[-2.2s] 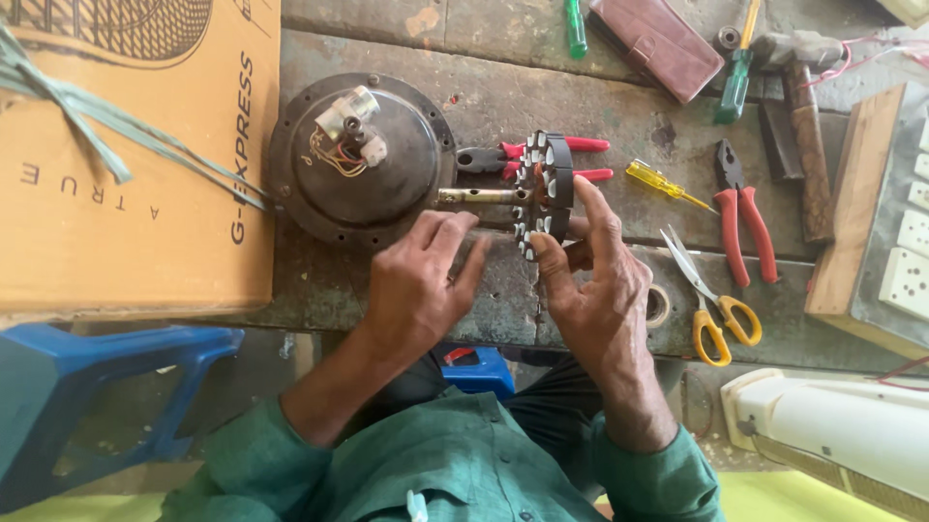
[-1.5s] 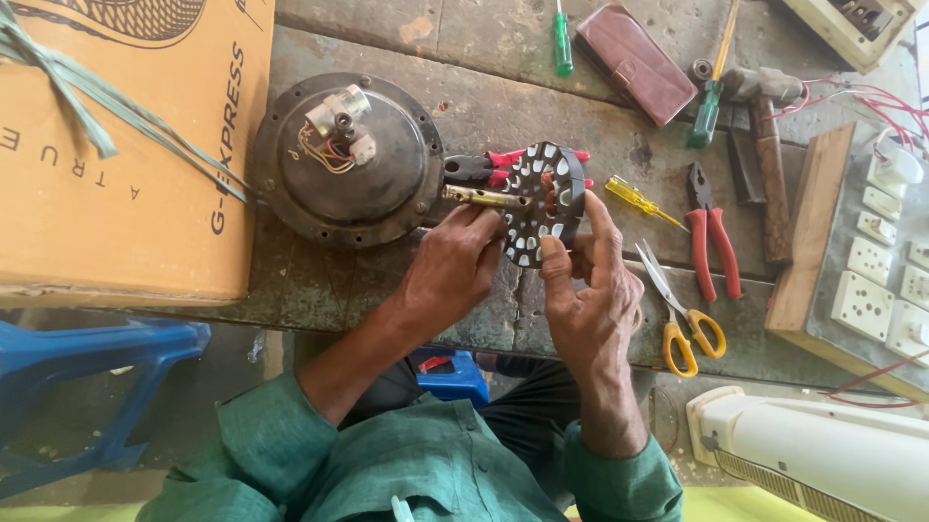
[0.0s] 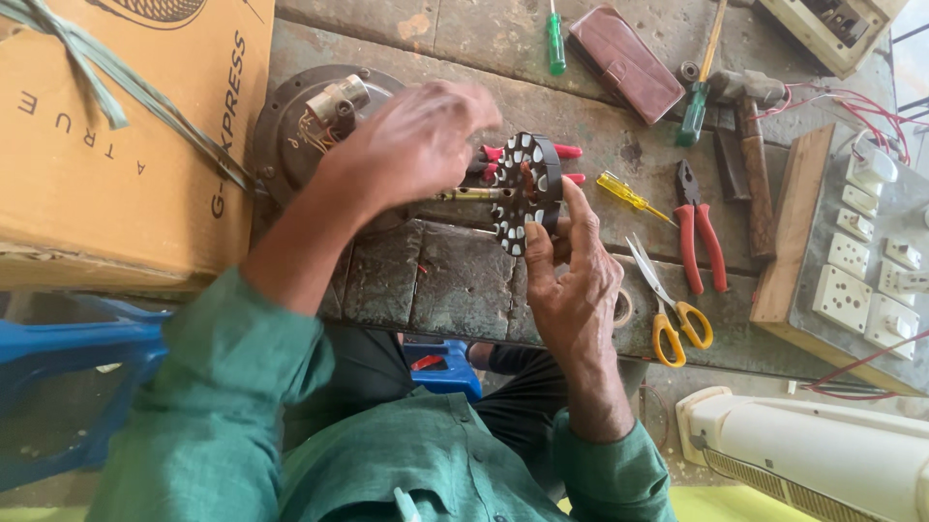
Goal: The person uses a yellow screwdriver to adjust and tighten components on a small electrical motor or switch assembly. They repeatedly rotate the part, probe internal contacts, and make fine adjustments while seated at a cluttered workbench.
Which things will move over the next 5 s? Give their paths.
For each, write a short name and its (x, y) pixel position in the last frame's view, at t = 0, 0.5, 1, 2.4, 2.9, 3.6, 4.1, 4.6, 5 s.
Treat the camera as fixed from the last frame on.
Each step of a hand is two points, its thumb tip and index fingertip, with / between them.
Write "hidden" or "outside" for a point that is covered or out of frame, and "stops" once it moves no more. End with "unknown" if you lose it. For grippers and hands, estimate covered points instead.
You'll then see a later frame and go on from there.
left hand: (447, 149)/(493, 125) (474, 221)/(470, 176) (464, 198)/(473, 189) (494, 212)/(498, 197) (484, 164)/(486, 180) (451, 93)/(467, 90) (490, 205)/(504, 184) (501, 211)/(504, 175) (490, 195)/(486, 172)
right hand: (530, 230)/(569, 181) (530, 229)/(567, 180) (543, 226)/(577, 178) (579, 217)/(605, 179) (564, 221)/(599, 179) (561, 221)/(595, 178) (561, 221)/(596, 179) (559, 225)/(593, 182) (559, 217)/(595, 171)

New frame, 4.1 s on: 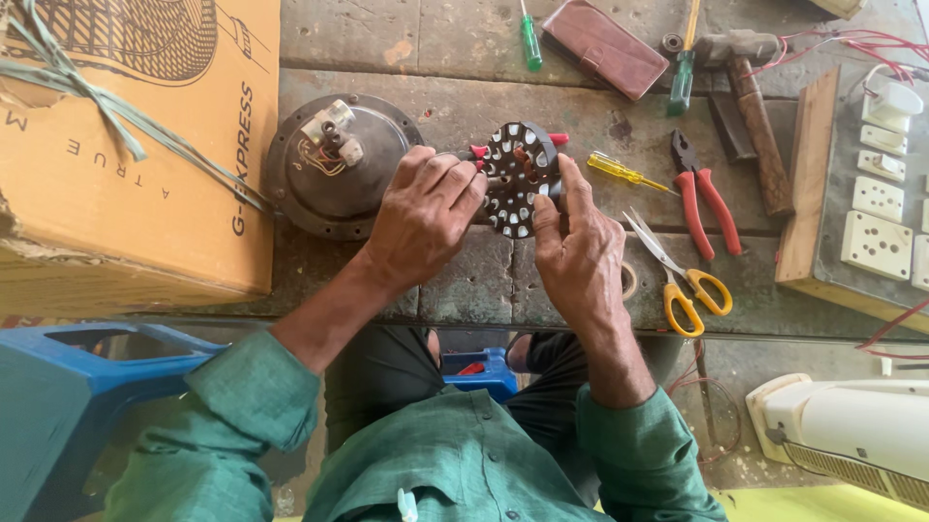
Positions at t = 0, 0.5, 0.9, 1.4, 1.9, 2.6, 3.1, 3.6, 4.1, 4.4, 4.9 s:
black round motor stator with metal shaft: (520, 180) (521, 180) (521, 170) (499, 197) (495, 183) (504, 174) (508, 170) (502, 184) (508, 175) (512, 168) (503, 166)
left hand: (475, 195)/(483, 174) (486, 198)/(483, 167) (477, 188)/(471, 169) (454, 199)/(444, 182) (459, 200)/(448, 180) (461, 190)/(465, 171) (461, 202)/(472, 153) (468, 199)/(484, 159) (482, 185)/(493, 165) (479, 184)/(495, 140) (477, 179)/(486, 145)
right hand: (540, 198)/(565, 155) (539, 202)/(564, 159) (536, 194)/(562, 147) (507, 220)/(530, 171) (492, 208)/(521, 159) (496, 210)/(528, 157) (507, 215)/(537, 165) (539, 217)/(537, 198) (543, 222)/(532, 207) (527, 236)/(529, 217) (523, 237)/(523, 232)

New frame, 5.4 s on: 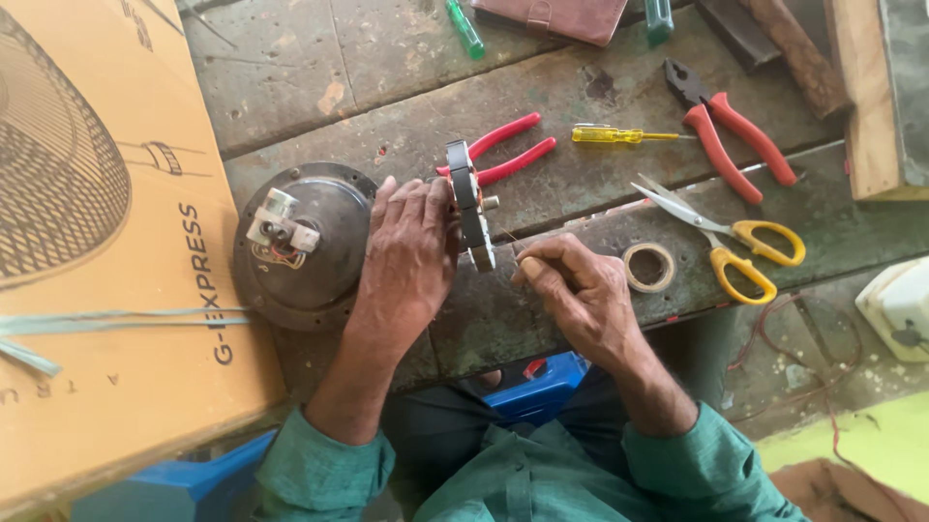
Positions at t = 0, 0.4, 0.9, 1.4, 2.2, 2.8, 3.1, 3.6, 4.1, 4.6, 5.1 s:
left hand: (456, 220)/(447, 177) (457, 227)/(455, 181) (455, 225)/(453, 193) (459, 227)/(448, 191) (457, 236)/(460, 212) (419, 229)/(434, 191) (451, 66)/(460, 74) (489, 103)/(493, 99) (476, 95)/(474, 86) (426, 194)/(410, 135) (536, 341)/(545, 305)
right hand: (532, 265)/(527, 257) (541, 266)/(533, 256) (541, 266)/(535, 255) (542, 270)/(536, 256) (520, 283)/(528, 251) (503, 291)/(509, 274) (510, 293)/(511, 278) (508, 289)/(513, 274) (509, 289)/(513, 275) (545, 313)/(537, 297) (601, 375)/(589, 355)

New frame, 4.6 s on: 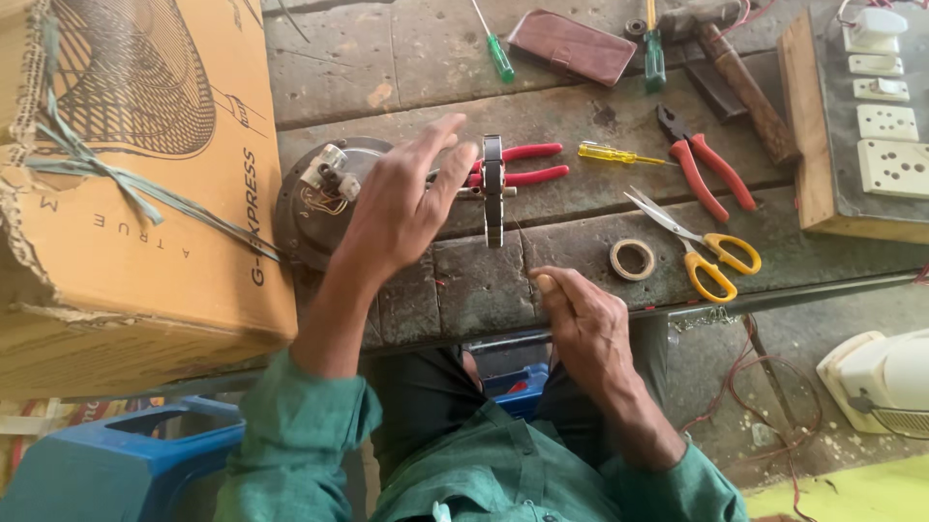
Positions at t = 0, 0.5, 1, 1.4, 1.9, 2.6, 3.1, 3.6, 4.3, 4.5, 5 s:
left hand: (468, 154)/(457, 117) (534, 302)/(546, 268) (520, 287)/(519, 280) (462, 223)/(467, 223) (465, 215)/(469, 213) (462, 209)/(464, 209) (473, 208)/(470, 204) (476, 206)/(471, 198) (482, 206)/(477, 196) (481, 205)/(477, 196) (518, 219)/(479, 183)
right hand: (543, 282)/(538, 272) (587, 333)/(578, 319) (542, 239)/(531, 237) (528, 211)/(528, 210) (525, 211)/(524, 212) (524, 210)/(525, 210) (545, 194)/(540, 202) (522, 202)/(526, 190) (567, 201)/(574, 195) (584, 204)/(592, 199) (607, 208)/(612, 206)

